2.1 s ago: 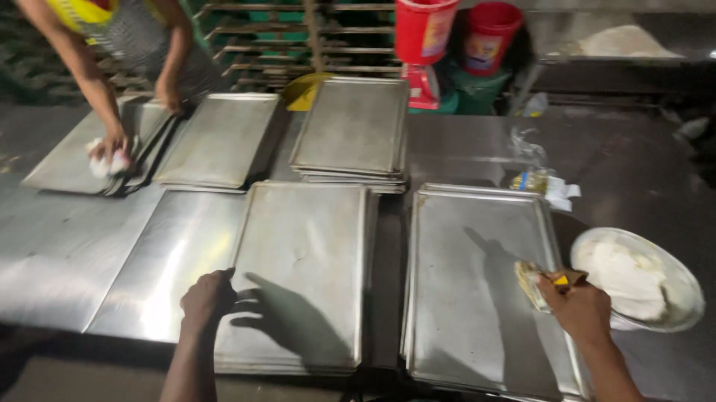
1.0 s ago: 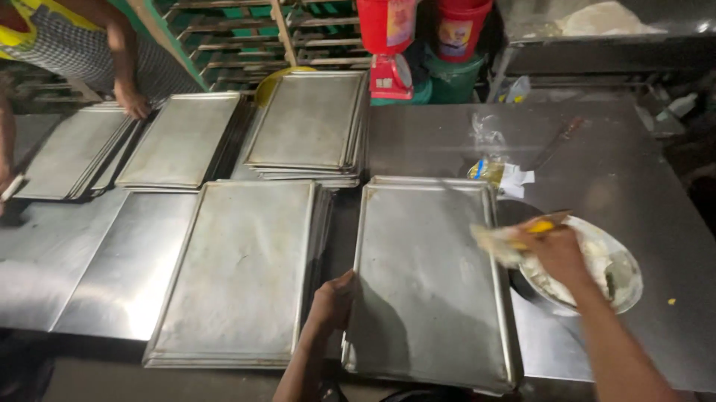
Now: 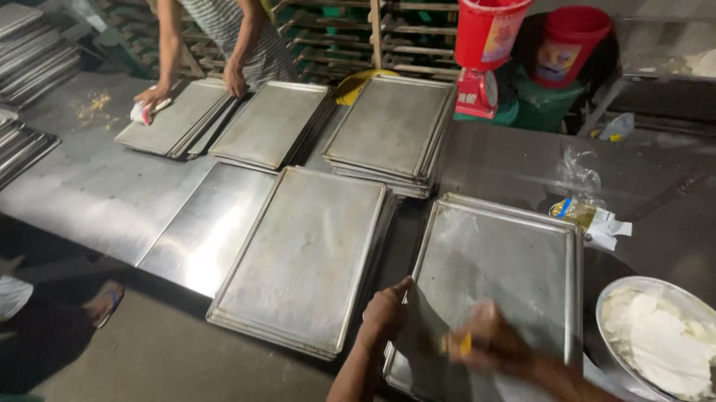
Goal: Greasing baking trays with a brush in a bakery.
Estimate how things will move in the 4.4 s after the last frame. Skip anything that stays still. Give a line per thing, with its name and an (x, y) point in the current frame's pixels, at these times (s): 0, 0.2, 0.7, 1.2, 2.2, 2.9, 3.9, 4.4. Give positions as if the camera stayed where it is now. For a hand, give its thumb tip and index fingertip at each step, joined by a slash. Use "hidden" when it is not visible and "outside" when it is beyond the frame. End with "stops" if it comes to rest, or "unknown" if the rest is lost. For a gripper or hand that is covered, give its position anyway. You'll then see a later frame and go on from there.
yellow-handled brush: (450, 345) (470, 293) (503, 348) (546, 268) (538, 356) (608, 365) (584, 288) (439, 320)
metal baking tray: (489, 307) (489, 307) (489, 307) (488, 314) (332, 283) (289, 263) stops
left hand: (406, 306)/(409, 278) (408, 306)/(409, 280) (407, 308)/(409, 277) (402, 307)/(408, 276) (275, 265)/(280, 245) (323, 283)/(332, 276) (400, 306)/(402, 279) (400, 310)/(399, 280)
right hand: (458, 352)/(458, 341) (480, 292)/(500, 282) (511, 358)/(513, 333) (547, 275)/(558, 262) (533, 357)/(546, 357) (605, 360)/(613, 379) (582, 289)/(588, 296) (435, 330)/(434, 328)

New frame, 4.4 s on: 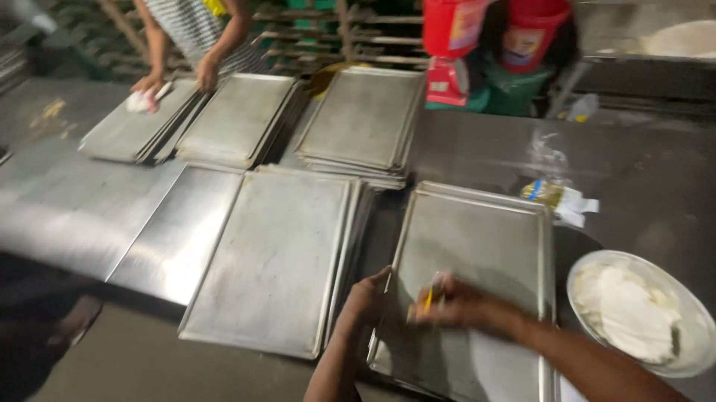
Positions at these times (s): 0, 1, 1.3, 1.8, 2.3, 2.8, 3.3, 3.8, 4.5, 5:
yellow-handled brush: (426, 301) (502, 202) (495, 358) (526, 209) (517, 312) (512, 322) (547, 336) (569, 351) (592, 283) (421, 307)
metal baking tray: (464, 293) (464, 293) (464, 293) (464, 293) (460, 291) (314, 257) (275, 254) stops
left hand: (388, 295)/(387, 266) (396, 293)/(394, 265) (394, 293)/(392, 263) (392, 293)/(389, 261) (386, 286)/(379, 260) (250, 254)/(260, 232) (284, 280)/(285, 256) (401, 311)/(383, 312) (389, 302)/(388, 301) (379, 301)/(382, 280)
right hand: (423, 312)/(422, 310) (493, 207)/(509, 206) (501, 366)/(498, 349) (517, 213)/(525, 213) (510, 314)/(509, 311) (504, 318)/(515, 319) (543, 327)/(550, 333) (572, 340)/(577, 338) (586, 282)/(594, 293) (422, 315)/(424, 300)

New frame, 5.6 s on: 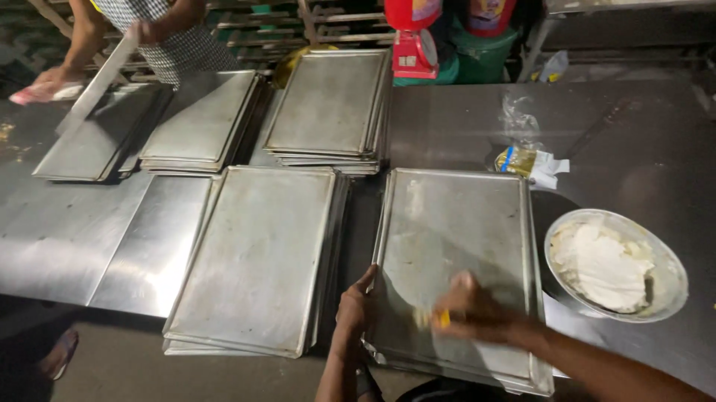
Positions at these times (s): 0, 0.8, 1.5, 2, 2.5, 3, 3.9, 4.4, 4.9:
yellow-handled brush: (436, 319) (495, 365) (518, 208) (498, 294) (324, 300) (382, 313) (633, 237) (560, 237) (410, 284)
metal baking tray: (452, 268) (452, 268) (432, 266) (271, 243) (259, 252) (247, 256) stops
left hand: (377, 291)/(373, 267) (377, 295)/(376, 266) (352, 278)/(344, 252) (196, 261)/(202, 243) (186, 271)/(176, 276) (240, 264)/(229, 257) (378, 304)/(371, 302) (358, 284)/(370, 277) (373, 292)/(366, 265)
right hand: (439, 315)/(438, 313) (505, 342)/(514, 328) (511, 211)/(518, 209) (488, 291)/(509, 303) (317, 299)/(319, 300) (381, 309)/(382, 311) (613, 233)/(629, 255) (552, 226)/(557, 239) (407, 287)/(408, 283)

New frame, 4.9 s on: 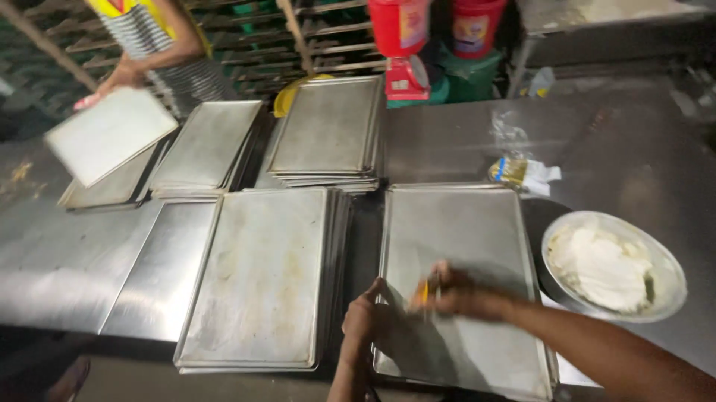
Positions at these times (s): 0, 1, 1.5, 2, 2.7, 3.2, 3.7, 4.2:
yellow-handled brush: (424, 294) (464, 172) (514, 344) (461, 206) (498, 272) (512, 318) (596, 313) (605, 227)
metal baking tray: (456, 285) (456, 285) (456, 285) (456, 285) (330, 273) (248, 281) stops
left hand: (388, 305)/(379, 278) (385, 296)/(382, 276) (388, 305)/(383, 274) (390, 302)/(382, 274) (250, 292)/(253, 283) (197, 301)/(197, 282) (382, 302)/(382, 300) (379, 303)/(372, 298)
right hand: (421, 297)/(422, 293) (457, 177)/(468, 173) (513, 299)/(514, 284) (458, 208)/(476, 212) (494, 268)/(496, 269) (510, 314)/(512, 317) (586, 305)/(586, 312) (599, 235)/(614, 245)

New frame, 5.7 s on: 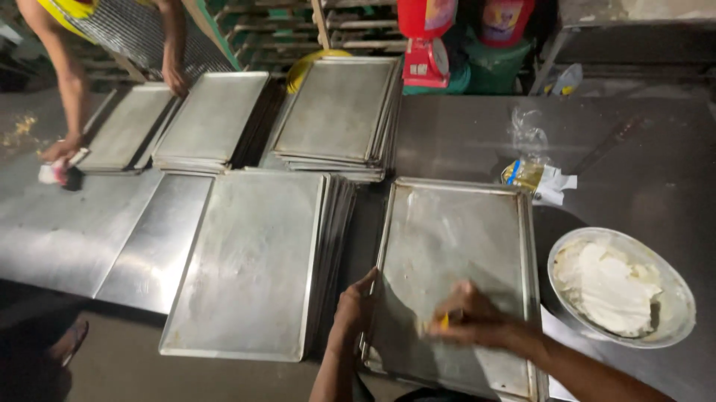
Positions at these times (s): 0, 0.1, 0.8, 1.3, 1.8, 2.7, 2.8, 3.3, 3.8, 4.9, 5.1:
yellow-handled brush: (440, 323) (440, 319) (493, 372) (469, 201) (508, 281) (477, 260) (476, 263) (487, 228) (451, 273) (632, 252) (599, 249)
metal baking tray: (450, 285) (450, 285) (450, 285) (450, 285) (399, 279) (236, 269) stops
left hand: (376, 294)/(373, 269) (374, 295)/(372, 268) (375, 294)/(374, 266) (369, 291)/(367, 266) (329, 265)/(328, 266) (258, 276)/(256, 261) (317, 295)/(323, 279) (379, 321)/(379, 298) (381, 321)/(377, 295) (378, 307)/(370, 292) (378, 306)/(369, 290)
right hand: (435, 325)/(439, 322) (436, 309)/(445, 305) (498, 359)/(498, 342) (466, 207)/(477, 213) (507, 271)/(505, 275) (492, 286)/(495, 274) (491, 299)/(491, 278) (512, 263)/(495, 242) (479, 313)/(460, 294) (613, 250)/(639, 268) (576, 253)/(586, 264)

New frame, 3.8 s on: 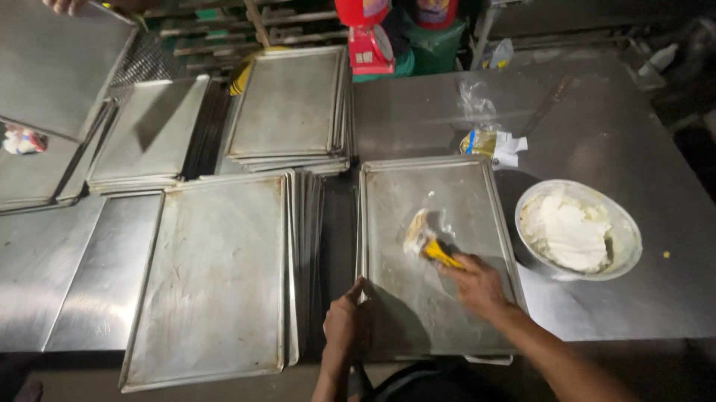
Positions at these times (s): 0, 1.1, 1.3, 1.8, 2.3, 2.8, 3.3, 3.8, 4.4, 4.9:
yellow-handled brush: (431, 246) (585, 205) (560, 205) (404, 278) (402, 240) (443, 162) (485, 339) (498, 281) (476, 292) (493, 296)
metal baking tray: (434, 257) (434, 257) (434, 257) (434, 257) (434, 257) (434, 257) (434, 257) (344, 248) (203, 261) (203, 261)
left hand: (371, 301)/(362, 276) (365, 288)/(355, 275) (365, 287)/(353, 273) (365, 291)/(351, 267) (361, 286)/(350, 261) (362, 288)/(353, 264) (364, 284)/(350, 280) (263, 279)/(267, 279) (149, 297)/(146, 275) (349, 290)/(344, 290)
right hand: (461, 280)/(442, 264) (571, 205)/(593, 219) (541, 211)/(549, 220) (400, 296)/(399, 287) (413, 249)/(408, 241) (440, 171)/(450, 164) (488, 343)/(484, 329) (492, 285)/(493, 276) (471, 291)/(472, 288) (496, 285)/(494, 287)

